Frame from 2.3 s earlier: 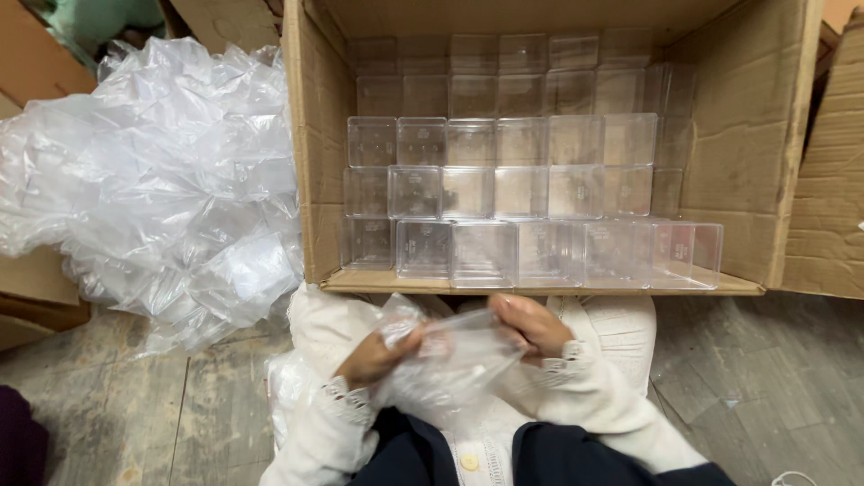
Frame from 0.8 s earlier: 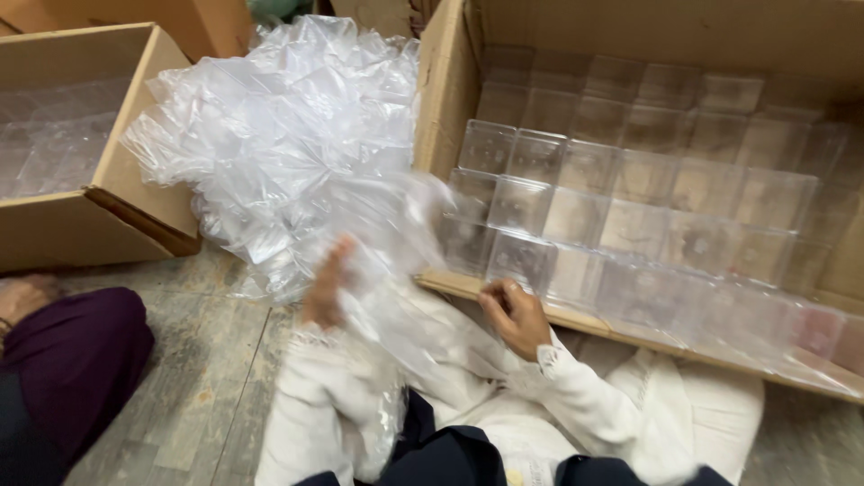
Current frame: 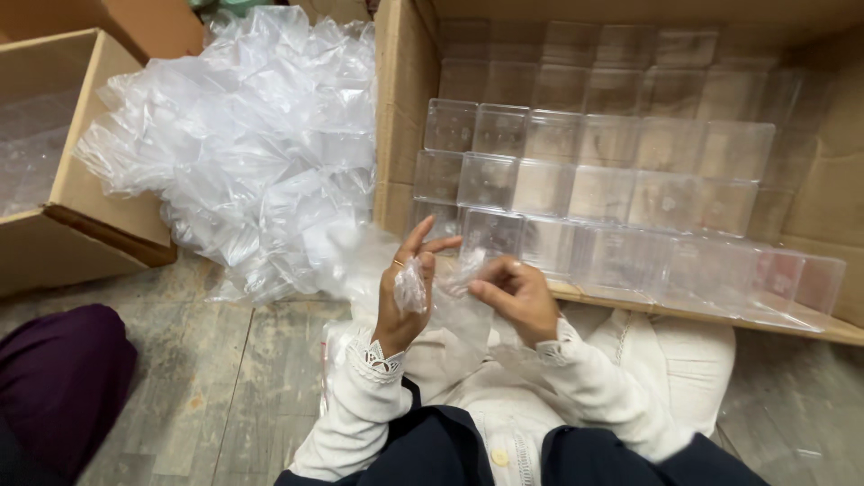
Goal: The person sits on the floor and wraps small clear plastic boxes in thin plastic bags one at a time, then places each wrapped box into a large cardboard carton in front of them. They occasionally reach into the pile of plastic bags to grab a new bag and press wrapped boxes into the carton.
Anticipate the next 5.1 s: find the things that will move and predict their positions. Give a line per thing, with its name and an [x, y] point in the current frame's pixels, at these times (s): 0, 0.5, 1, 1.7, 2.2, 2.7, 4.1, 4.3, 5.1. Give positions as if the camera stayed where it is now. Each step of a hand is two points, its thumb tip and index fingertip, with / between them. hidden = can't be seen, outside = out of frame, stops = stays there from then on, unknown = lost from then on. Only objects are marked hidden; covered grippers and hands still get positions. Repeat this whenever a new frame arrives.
thin clear plastic bag: [452, 290] [515, 284] [527, 313] [555, 415] [581, 275] [572, 288] hidden hidden hidden
thin clear plastic bag: hidden hidden hidden hidden hidden hidden hidden [506, 292] [644, 328]
clear plastic box: [603, 263] [603, 263] [603, 263] [603, 263] [602, 263] [582, 292] hidden hidden hidden
left hand: [434, 259]/[437, 222] [511, 294]/[502, 251] [513, 291]/[510, 294] [514, 417]/[526, 413] [553, 232]/[551, 241] [530, 260]/[533, 263] [437, 253]/[448, 223] [504, 238]/[508, 213] [648, 293]/[636, 299]
right hand: [467, 289]/[473, 281] [552, 304]/[555, 278] [563, 296]/[555, 300] [597, 382]/[591, 367] [654, 249]/[656, 240] [628, 289]/[624, 281] [526, 306]/[538, 270] [486, 339]/[483, 321] [680, 289]/[677, 291]

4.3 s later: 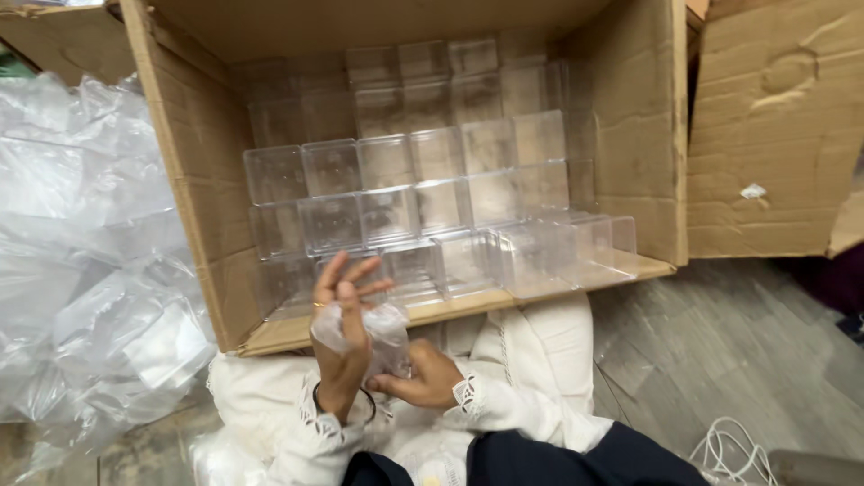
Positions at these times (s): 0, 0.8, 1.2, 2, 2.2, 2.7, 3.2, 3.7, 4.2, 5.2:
thin clear plastic bag: [378, 337] [511, 324] [481, 356] [503, 293] [463, 257] [470, 350] [454, 398] [43, 309] [13, 166] hidden
clear plastic box: [529, 259] [529, 259] [529, 259] [522, 255] [500, 258] [480, 345] [458, 418] [42, 317] [14, 171] hidden
clear plastic box: [601, 250] [601, 250] [601, 250] [601, 250] [601, 250] [601, 250] [601, 250] [558, 250] [461, 272] [457, 274]
left hand: [354, 289]/[354, 258] [503, 293]/[497, 300] [478, 320]/[475, 315] [464, 249]/[471, 239] [475, 256]/[474, 233] [447, 290]/[449, 273] [407, 371]/[435, 364] [17, 275]/outside [18, 166]/[48, 195] [267, 270]/[298, 234]
right hand: [374, 391]/[373, 366] [531, 276]/[529, 277] [500, 318]/[496, 314] [551, 240]/[558, 230] [549, 234]/[552, 237] [532, 300]/[529, 304] [436, 302]/[440, 302] [532, 258]/[593, 211] [441, 290]/[473, 242] [362, 357]/[361, 329]

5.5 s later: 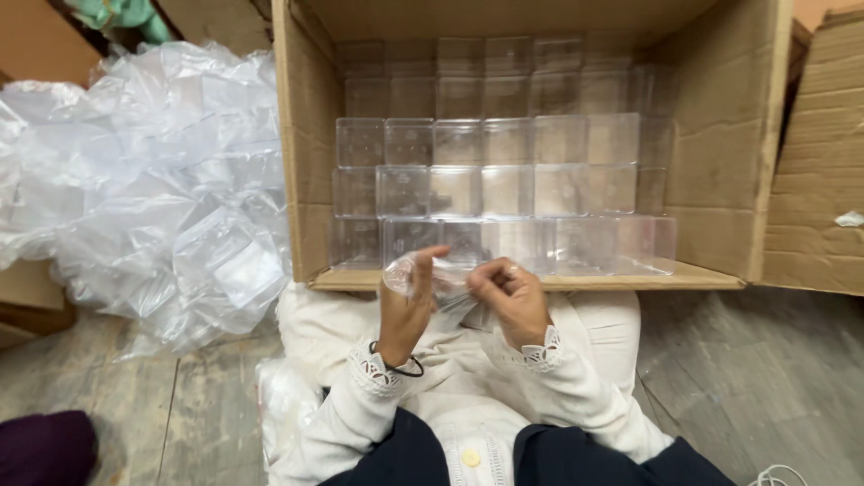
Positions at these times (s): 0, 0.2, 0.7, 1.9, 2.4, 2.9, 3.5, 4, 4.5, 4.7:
thin clear plastic bag: [445, 286] [455, 297] [460, 318] [493, 228] [429, 331] [433, 364] [180, 90] hidden hidden hidden
clear plastic box: [513, 248] [513, 248] [513, 248] [500, 265] [440, 328] [433, 379] [180, 93] hidden hidden hidden
clear plastic box: [556, 54] [556, 54] [556, 54] [556, 54] [556, 54] [556, 54] [556, 54] [562, 59] [569, 58] [541, 181]
clear plastic box: [363, 59] [363, 59] [363, 59] [363, 59] [363, 59] [363, 59] [363, 59] [367, 64] [359, 75] [365, 81]
left hand: [434, 260]/[448, 250] [460, 280]/[464, 282] [464, 291]/[463, 312] [472, 243]/[476, 245] [415, 280]/[424, 282] [381, 294]/[415, 288] [214, 127]/[208, 107] [384, 73]/[387, 47] [372, 75]/[371, 61] [378, 79]/[375, 64]
right hand: [476, 277]/[477, 275] [492, 283]/[489, 271] [490, 300]/[481, 302] [540, 239]/[535, 250] [509, 270]/[497, 278] [439, 290]/[433, 304] [513, 217]/[516, 205] [561, 65]/[554, 39] [577, 98]/[595, 39] [551, 237]/[542, 192]

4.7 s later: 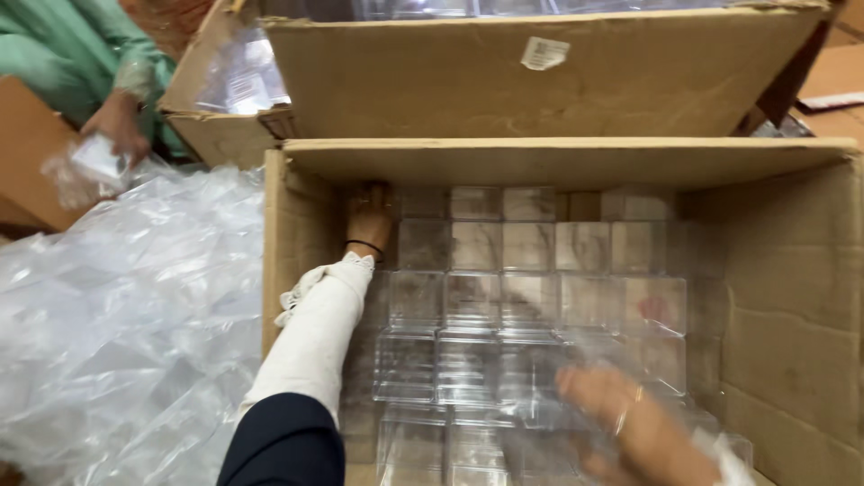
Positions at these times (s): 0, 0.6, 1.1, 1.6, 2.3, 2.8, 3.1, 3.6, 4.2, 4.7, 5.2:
clear plastic box: [574, 385] [522, 481] stops
clear plastic box: [528, 204] [528, 204] [537, 207] [750, 403] [619, 482] [611, 482] [611, 482] [611, 482] [611, 482] [589, 449] [585, 359]
clear plastic box: [475, 204] [475, 204] [475, 204] [475, 204] [475, 204] [475, 204] [488, 205] [660, 309] [721, 463] outside [617, 458]
clear plastic box: [374, 204] [374, 199] [372, 200] [374, 198] [363, 196] [357, 199] [353, 200] [356, 448] [411, 468] [410, 477] [410, 477]
left hand: [388, 203]/[386, 188] [382, 199]/[387, 185] [383, 195]/[386, 183] [378, 196]/[381, 177] [361, 195]/[370, 178] [367, 221]/[366, 181] [375, 222]/[368, 172] [335, 435]/[326, 378] [416, 459]/[367, 408] [594, 412]/[579, 401] [548, 327]/[536, 325]
right hand: [585, 442]/[573, 390] [561, 380]/[556, 350] [525, 197]/[525, 175] [749, 449]/[798, 394] outside/[658, 445] [534, 268]/[541, 225] [492, 194]/[490, 166] [662, 353]/[718, 297] [753, 480]/[766, 444] outside [623, 472]/[646, 438]

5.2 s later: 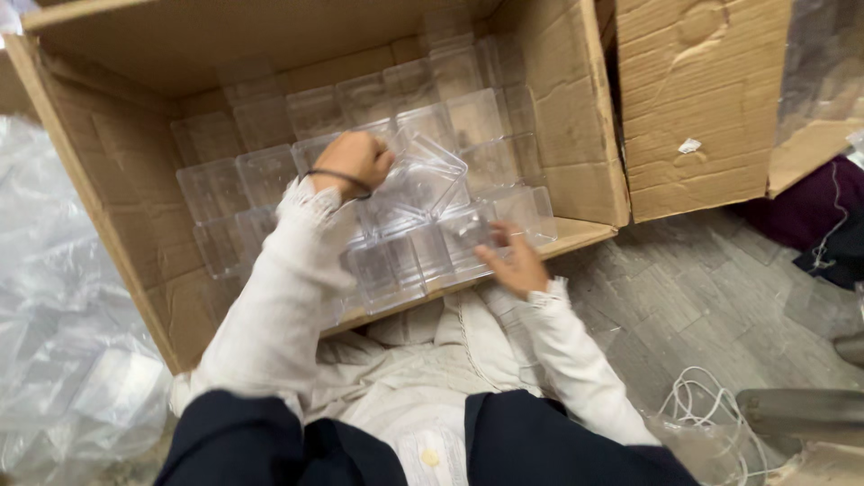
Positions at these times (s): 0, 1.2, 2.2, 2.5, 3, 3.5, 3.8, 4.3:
clear plastic box: [425, 173] [353, 354] [347, 341] [343, 341] [345, 352] [350, 360] [353, 373] [383, 377]
clear plastic box: [470, 240] [434, 255] stops
left hand: [390, 158]/[383, 163] [321, 361]/[301, 309] [292, 367]/[316, 290] [297, 382]/[319, 306] [313, 365]/[317, 305] [322, 353]/[328, 306] [294, 376]/[319, 309] [361, 440]/[367, 336]
right hand: [482, 253]/[495, 226] [393, 347]/[385, 329] [376, 370]/[378, 297] [376, 385]/[373, 307] [376, 384]/[376, 315] [376, 408]/[363, 322] [398, 405]/[370, 333] [422, 409]/[424, 299]

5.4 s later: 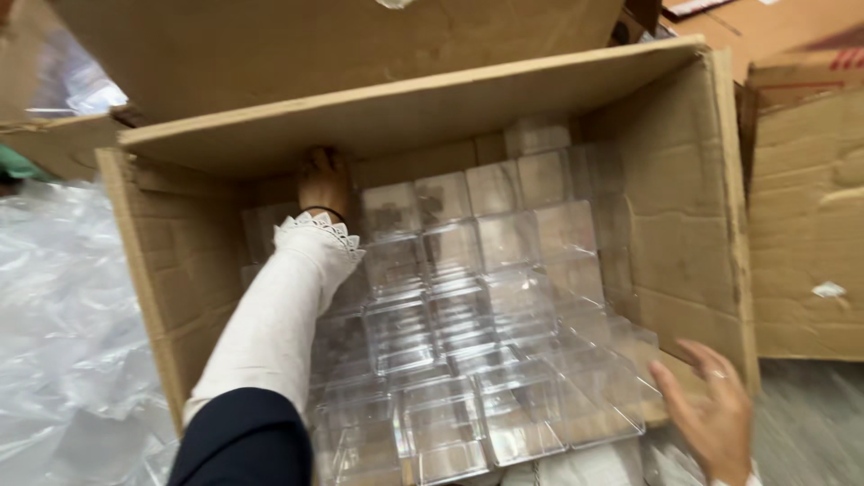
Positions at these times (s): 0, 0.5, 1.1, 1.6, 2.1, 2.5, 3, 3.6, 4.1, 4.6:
clear plastic box: [520, 412] [520, 412] [520, 412] [520, 412] [520, 412] [525, 372] [578, 479] outside outside outside
clear plastic box: [328, 175] [407, 252] [580, 422] [669, 368] [659, 386] stops
left hand: [338, 168]/[331, 154] [399, 287]/[357, 251] [585, 481]/[523, 384] [320, 432]/[246, 388] [324, 424]/[263, 398] [534, 350]/[536, 331] [566, 482]/[533, 390] outside/[440, 473] outside/[428, 455] outside/[410, 476]
right hand: [659, 370]/[685, 346] [599, 376]/[629, 320] [577, 436]/[594, 405] [675, 358]/[692, 317] [626, 443]/[700, 424] outside/[611, 432] outside/[635, 462] outside outside/[467, 485] outside

